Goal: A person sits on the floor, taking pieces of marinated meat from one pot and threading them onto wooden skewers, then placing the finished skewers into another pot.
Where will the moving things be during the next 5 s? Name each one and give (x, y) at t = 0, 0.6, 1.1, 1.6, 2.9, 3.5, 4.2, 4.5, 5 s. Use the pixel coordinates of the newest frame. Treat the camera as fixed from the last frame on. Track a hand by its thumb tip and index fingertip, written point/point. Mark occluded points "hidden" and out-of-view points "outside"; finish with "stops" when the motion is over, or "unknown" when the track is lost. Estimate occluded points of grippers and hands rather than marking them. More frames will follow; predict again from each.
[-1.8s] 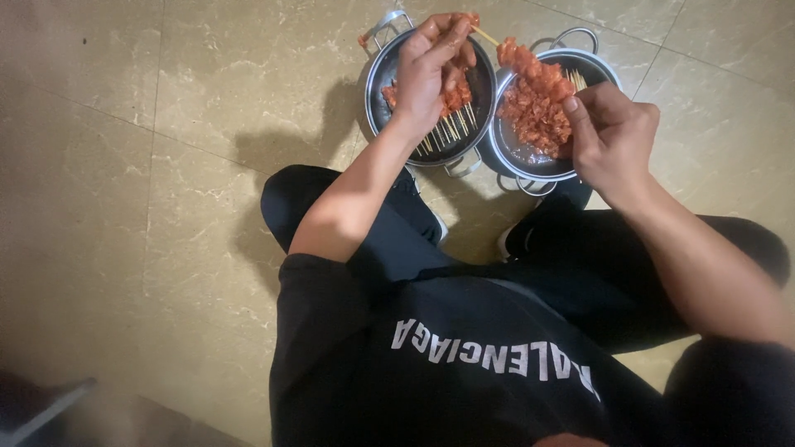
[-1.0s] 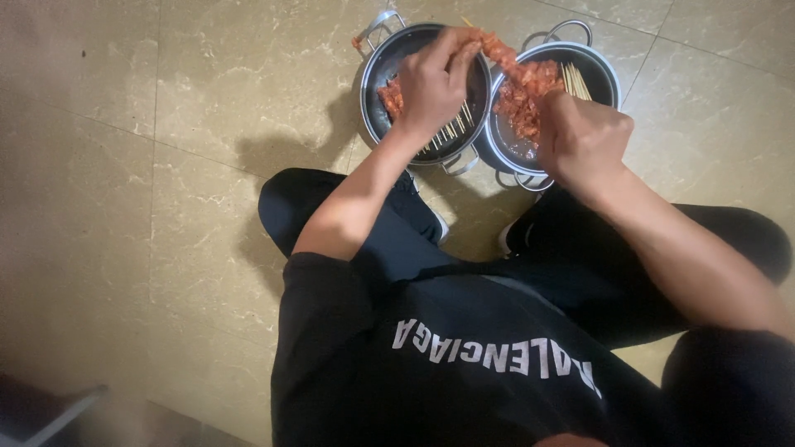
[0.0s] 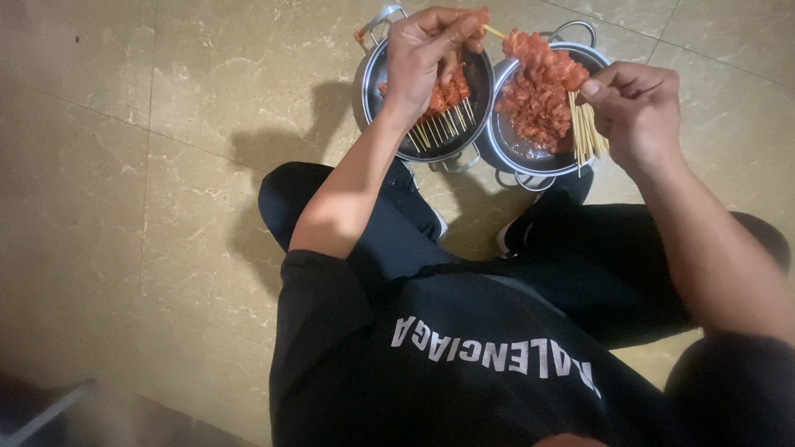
wooden skewer with marinated meat: (547, 61) (549, 58) (558, 61) (549, 61) (531, 63) (551, 50) (531, 64) (527, 64) (538, 48)
left hand: (468, 26)/(475, 21) (469, 28)/(485, 29) (461, 24)/(473, 22) (464, 28)/(474, 25) (457, 22)/(462, 1) (461, 25)/(470, 15) (452, 29)/(456, 12) (458, 33)/(458, 14) (460, 27)/(470, 10)
right hand: (581, 81)/(583, 97) (589, 77)/(583, 99) (600, 78)/(595, 90) (589, 78)/(585, 97) (575, 90)/(571, 106) (585, 74)/(582, 94) (563, 85)/(564, 101) (561, 89)/(559, 101) (571, 76)/(568, 89)

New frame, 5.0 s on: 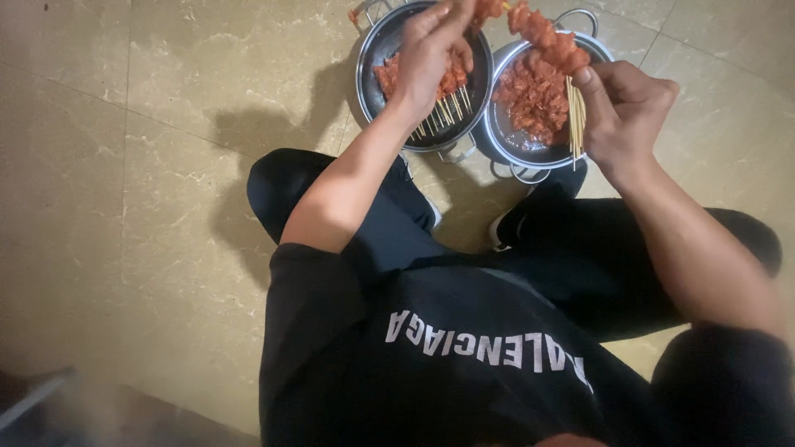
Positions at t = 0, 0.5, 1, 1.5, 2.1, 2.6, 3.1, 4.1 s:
wooden skewer with marinated meat: (547, 37) (560, 39) (545, 49) (541, 50) (521, 60) (516, 51) (508, 56) (495, 96)
piece of red marinated meat: (488, 9) (504, 5) (492, 14) (484, 15) (477, 24) (492, 21) (492, 15) (497, 56)
left hand: (466, 11)/outside (479, 21)/(490, 3) (471, 18)/outside (455, 20)/outside (465, 17)/outside (471, 15)/outside (488, 7)/(496, 30) (504, 39)/(506, 47)
right hand: (579, 68)/(574, 81) (598, 66)/(596, 87) (583, 74)/(580, 87) (578, 73)/(577, 90) (558, 83)/(554, 106) (549, 87)/(552, 107) (530, 108)/(527, 124) (487, 148)/(485, 158)

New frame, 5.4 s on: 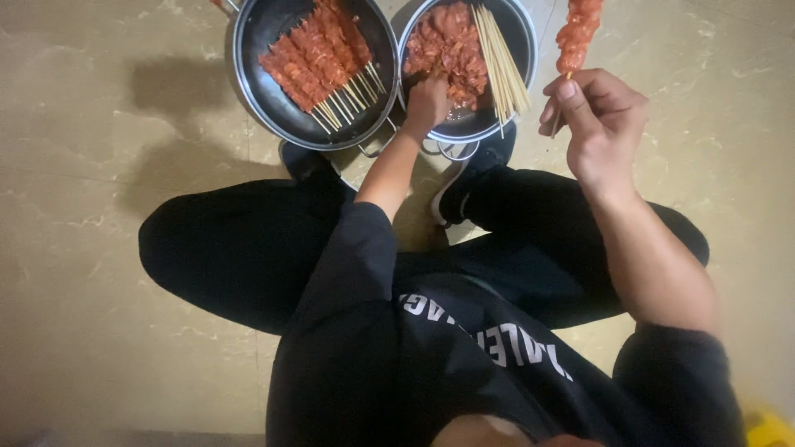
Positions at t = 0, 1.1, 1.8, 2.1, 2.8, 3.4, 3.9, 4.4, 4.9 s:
wooden skewer with marinated meat: (579, 27) (456, 37) (485, 37) (500, 41) (525, 11) (539, 21) (456, 37) (424, 58) (425, 48)
piece of red marinated meat: hidden outside hidden hidden hidden hidden (409, 5) (382, 36) (383, 26)
small piece of red marinated meat: hidden hidden hidden hidden hidden hidden outside (330, 10) (334, 2)
left hand: (452, 96)/(445, 87) (335, 13)/outside (392, 55)/(407, 47) (447, 80)/(461, 85) (435, 93)/(430, 97) (455, 82)/(446, 84) outside (326, 24)/(317, 18) (335, 23)/outside
right hand: (562, 81)/(548, 95) (514, 91)/(506, 111) (525, 73)/(514, 98) (533, 78)/(519, 92) (559, 48)/(546, 71) (567, 54)/(553, 74) (510, 79)/(507, 94) (486, 94)/(485, 110) (485, 87)/(484, 104)

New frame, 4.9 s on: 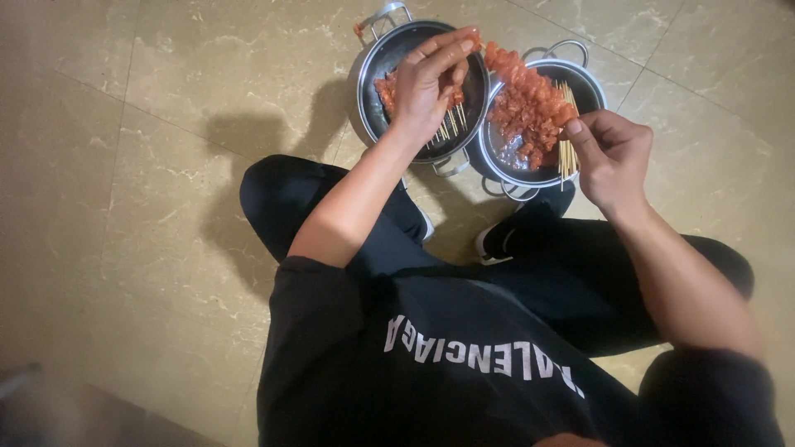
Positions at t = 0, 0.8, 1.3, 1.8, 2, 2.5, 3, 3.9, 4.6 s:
wooden skewer with marinated meat: (527, 82) (529, 84) (524, 86) (521, 88) (522, 87) (511, 92) (481, 93) (481, 79) (466, 87)
small piece of red marinated meat: (470, 36) (475, 39) (478, 45) (484, 52) (491, 52) (489, 52) (473, 45) hidden hidden
left hand: (466, 49)/(470, 32) (470, 50)/(476, 34) (463, 42)/(478, 41) (474, 52)/(478, 49) (481, 52)/(482, 54) (494, 47)/(484, 74) (481, 47)/(480, 61) (457, 39)/(452, 28) (457, 69)/(445, 76)
right hand: (570, 119)/(564, 135) (571, 118)/(565, 134) (568, 120)/(565, 138) (560, 123)/(555, 143) (561, 124)/(555, 142) (532, 128)/(526, 147) (485, 150)/(481, 154) (483, 121)/(488, 127) (465, 126)/(466, 128)

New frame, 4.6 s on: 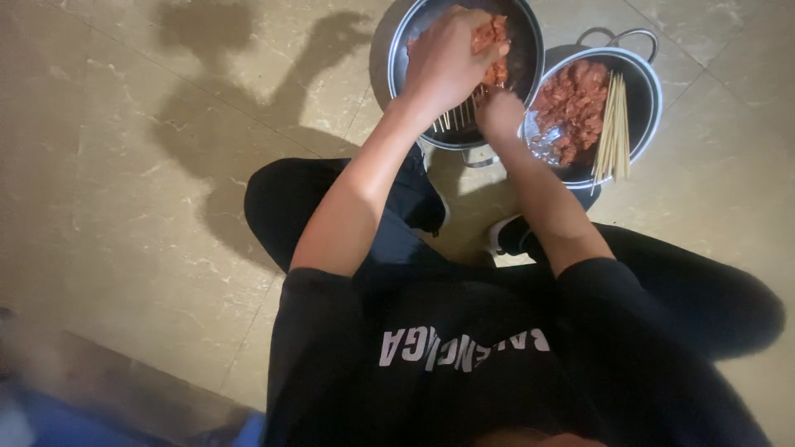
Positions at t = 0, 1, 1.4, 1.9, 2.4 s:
wooden skewer with marinated meat: (496, 52) (495, 29) stops
left hand: (505, 46)/(489, 52) (556, 108)/(547, 106) (562, 145)/(565, 134) (547, 146)/(565, 128) (549, 147)/(556, 133)
right hand: (484, 96)/(484, 98) (608, 97)/(606, 108) (614, 117)/(618, 127) (604, 114)/(607, 120) (614, 113)/(616, 117)

